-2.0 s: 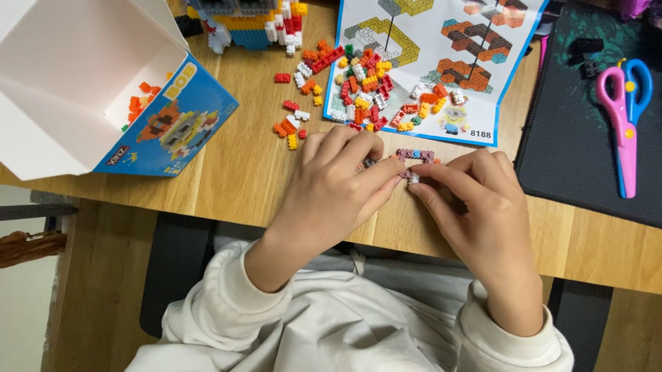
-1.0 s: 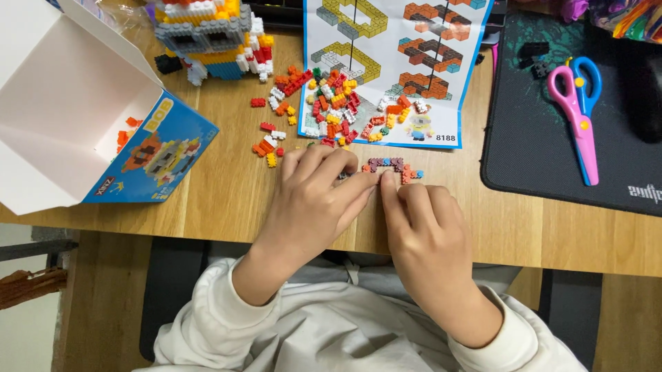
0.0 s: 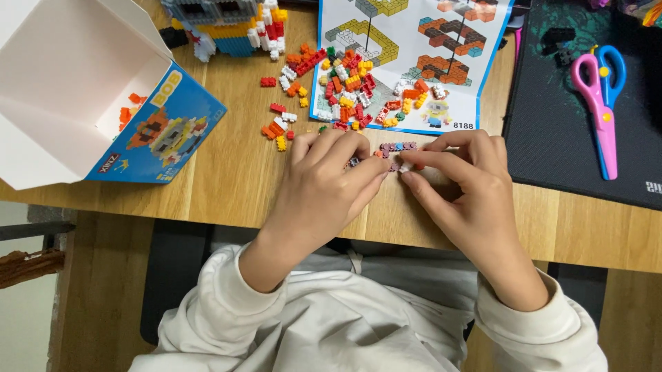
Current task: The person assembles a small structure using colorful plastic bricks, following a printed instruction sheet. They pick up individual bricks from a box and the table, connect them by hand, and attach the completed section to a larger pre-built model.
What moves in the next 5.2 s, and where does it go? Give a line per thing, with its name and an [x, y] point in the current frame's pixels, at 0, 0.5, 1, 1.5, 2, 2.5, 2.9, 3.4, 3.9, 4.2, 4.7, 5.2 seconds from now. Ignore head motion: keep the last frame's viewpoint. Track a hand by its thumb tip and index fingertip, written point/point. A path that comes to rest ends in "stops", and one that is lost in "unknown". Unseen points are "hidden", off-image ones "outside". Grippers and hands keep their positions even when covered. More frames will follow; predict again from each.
left hand: [384, 166]/[381, 171] [382, 167]/[377, 175] [384, 169]/[381, 172] [385, 168]/[384, 169] [380, 167]/[377, 172] [380, 166]/[379, 169] [381, 168]/[376, 170] [380, 170]/[378, 170] [379, 164]/[373, 172] [377, 158]/[373, 171] [377, 160]/[371, 172] [373, 166]/[368, 175]
right hand: [406, 174]/[405, 150] [459, 107]/[446, 75] [487, 103]/[472, 81] [400, 178]/[404, 158] [403, 183]/[403, 157] [416, 169]/[418, 161] [422, 176]/[406, 161] [400, 180]/[401, 163] [402, 178]/[407, 158] [402, 179]/[407, 159] [398, 178]/[406, 158] [395, 171]/[414, 162]

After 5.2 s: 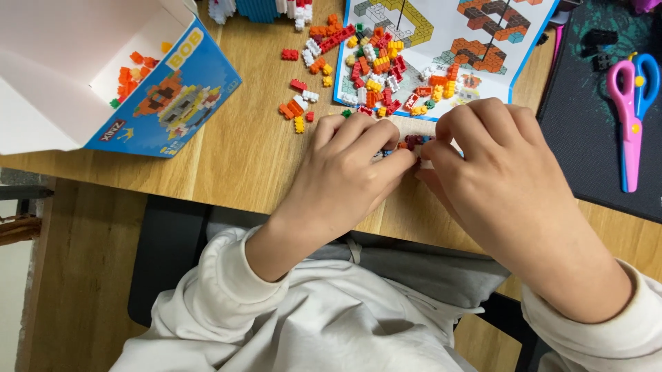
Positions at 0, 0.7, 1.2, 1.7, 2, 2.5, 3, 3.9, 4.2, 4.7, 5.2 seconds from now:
small white brick: hidden hidden [424, 165] hidden hidden hidden hidden hidden hidden hidden [433, 145]
ring-shaped brick section: [416, 145] [414, 146] [417, 147] [414, 146] [408, 146] [403, 147] [423, 148] [427, 134] stops
open blue cardboard box: [126, 80] [126, 80] [126, 80] [126, 80] [126, 80] [126, 80] [126, 80] [126, 80] [126, 80] [161, 76] [174, 78]
left hand: [401, 156]/[396, 166] [407, 156]/[419, 163] [415, 161]/[428, 164] [415, 162]/[428, 163] [413, 158]/[424, 165] [406, 160]/[416, 169] [406, 154]/[410, 149] [283, 129]/[301, 108] [206, 137]/[205, 126] [161, 146]/[150, 157] [170, 155]/[169, 170]
right hand: [421, 163]/[444, 156] [427, 158]/[444, 157] [432, 178]/[434, 154] [430, 167]/[439, 148] [427, 164]/[441, 152] [424, 168]/[431, 154] [418, 186]/[425, 158] [390, 127]/[382, 110] [322, 42]/[312, 27] [341, 45]/[329, 25] [282, 41]/outside

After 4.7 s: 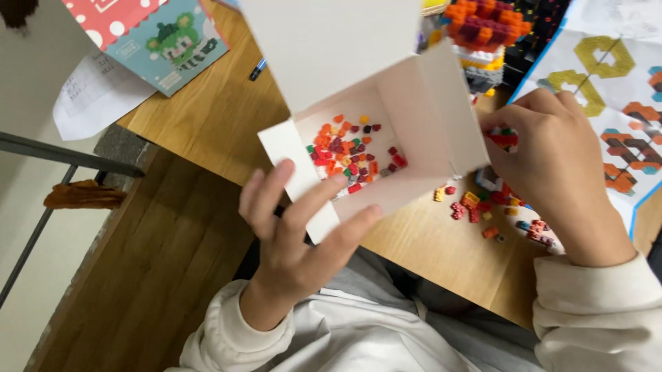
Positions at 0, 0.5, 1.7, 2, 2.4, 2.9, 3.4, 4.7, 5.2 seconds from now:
open blue cardboard box: [362, 139] [373, 145] [382, 135] stops
tiny dark red brick: hidden hidden [553, 254] [557, 266] [562, 281] [554, 269] [549, 267] [556, 272] [557, 273]
tiny dark red brick: hidden hidden hidden hidden hidden hidden [590, 285] [554, 272] [554, 272]
left hand: [370, 198]/[375, 209] [375, 206]/[380, 219] [555, 266]/[574, 249] [615, 284]/[635, 284] [562, 283]/[565, 274] [546, 270]/[559, 266] [540, 269]/[543, 264] [547, 269]/[548, 270] [551, 269]/[547, 270]
right hand: [487, 139]/[483, 123] [510, 157]/[498, 131] [556, 264]/[549, 249] [575, 278]/[562, 265] [578, 278]/[589, 273] [595, 285]/[598, 265] [590, 294]/[601, 284] [559, 279]/[562, 266] [559, 278]/[563, 265]

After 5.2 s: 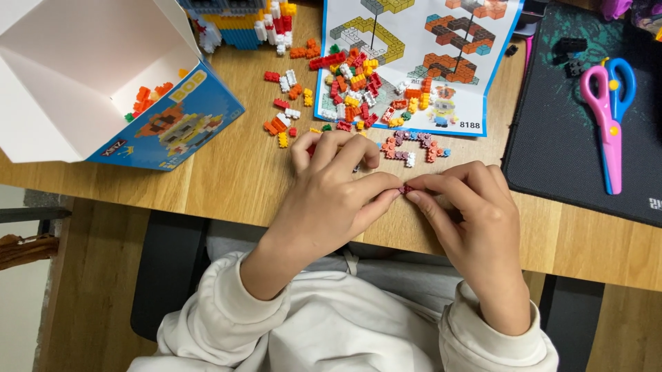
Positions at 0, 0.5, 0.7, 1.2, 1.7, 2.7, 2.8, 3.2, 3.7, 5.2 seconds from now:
tiny dark red brick: [402, 189] [403, 192] [412, 182] [418, 156] [419, 161] [419, 161] [419, 162] hidden hidden hidden
tiny dark red brick: [409, 189] [408, 192] [416, 183] [422, 157] [423, 161] [423, 161] [423, 162] hidden hidden hidden
left hand: [397, 188]/[392, 189] [399, 190]/[393, 195] [401, 192]/[400, 185] [407, 165]/[404, 160] [405, 163]/[404, 160] [405, 162]/[407, 158] [404, 162]/[406, 158] [405, 162]/[404, 159] [406, 166]/[407, 160] [409, 157]/[415, 162]
right hand: [414, 194]/[414, 180] [408, 199]/[413, 182] [420, 185]/[422, 169] [424, 160]/[426, 145] [423, 164]/[426, 151] [425, 163]/[428, 151] [425, 163]/[428, 151] [424, 163]/[426, 148] [424, 167]/[427, 152] [428, 168]/[430, 155]

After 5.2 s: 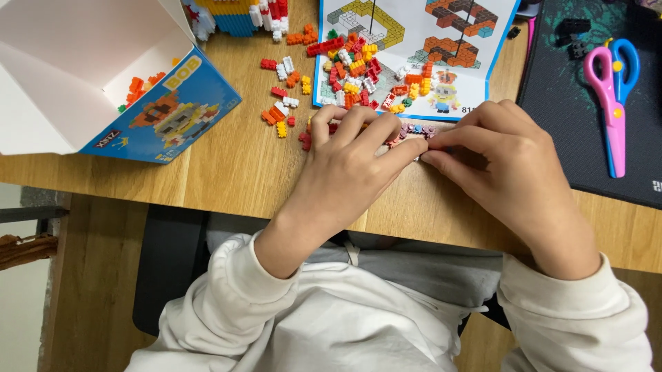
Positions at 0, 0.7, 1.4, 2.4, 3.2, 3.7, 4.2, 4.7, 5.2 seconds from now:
small white brick: [414, 154] [414, 154] [414, 154] [414, 154] [414, 154] [414, 154] [427, 150] [432, 154] [433, 155]
ring-shaped brick section: [418, 137] [421, 139] [423, 143] [416, 141] [425, 147] [420, 146] [437, 137] [443, 139] [445, 142]
tiny dark red brick: hidden hidden hidden hidden [427, 157] [427, 157] [444, 148] [450, 152] [451, 155]
tiny dark red brick: hidden hidden hidden hidden [435, 157] [435, 157] [450, 150] [456, 152] [459, 156]
left hand: [410, 143]/[416, 148] [412, 147]/[420, 149] [414, 154]/[416, 153] [410, 152]/[407, 150] [411, 159]/[412, 143] [383, 150]/[389, 138] [403, 139]/[403, 121] [406, 144]/[407, 130] [409, 149]/[409, 134]
right hand: [429, 154]/[431, 140] [444, 156]/[449, 139] [432, 158]/[441, 156] [425, 151]/[424, 143] [461, 157]/[460, 144] [456, 154]/[461, 140] [481, 147]/[483, 140] [487, 147]/[489, 140] [479, 154]/[487, 141]

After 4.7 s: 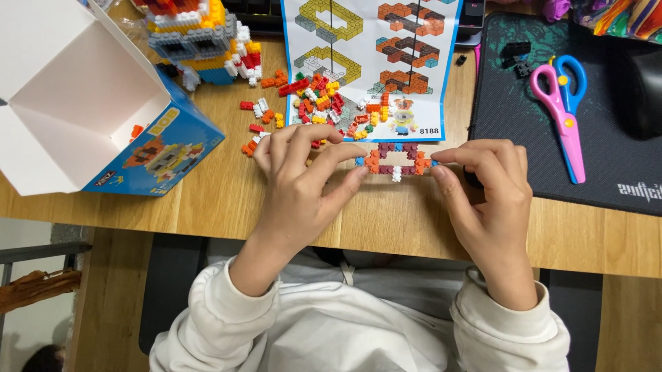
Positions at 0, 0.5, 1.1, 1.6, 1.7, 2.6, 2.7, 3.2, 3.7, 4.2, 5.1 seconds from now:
small white brick: [397, 174] [397, 175] [377, 157] outside outside outside outside outside [385, 34] [411, 144] [416, 149]
ring-shaped brick section: [397, 160] [398, 163] [373, 145] outside outside outside outside outside [387, 25] [415, 135] [418, 136]
large brick minion model: [199, 41] [199, 41] [199, 41] [199, 41] [199, 41] [192, 33] [190, 32] [187, 35] [367, 93] [392, 164] [391, 173]
left hand: [364, 167]/[363, 154] [365, 171]/[365, 157] [320, 156]/[310, 120] [248, 136]/[181, 66] [244, 136]/[182, 67] [249, 143]/[221, 90] [248, 145]/[225, 94] [252, 148]/[233, 100] [242, 148]/[231, 120] [255, 151]/[257, 140] [258, 154]/[262, 147]
right hand: [439, 164]/[440, 158] [432, 171]/[437, 159] [417, 155]/[425, 142] outside outside [178, 57]/outside [177, 60]/outside [183, 61]/outside [366, 134]/outside [393, 193]/[422, 110] [430, 147]/[428, 108]

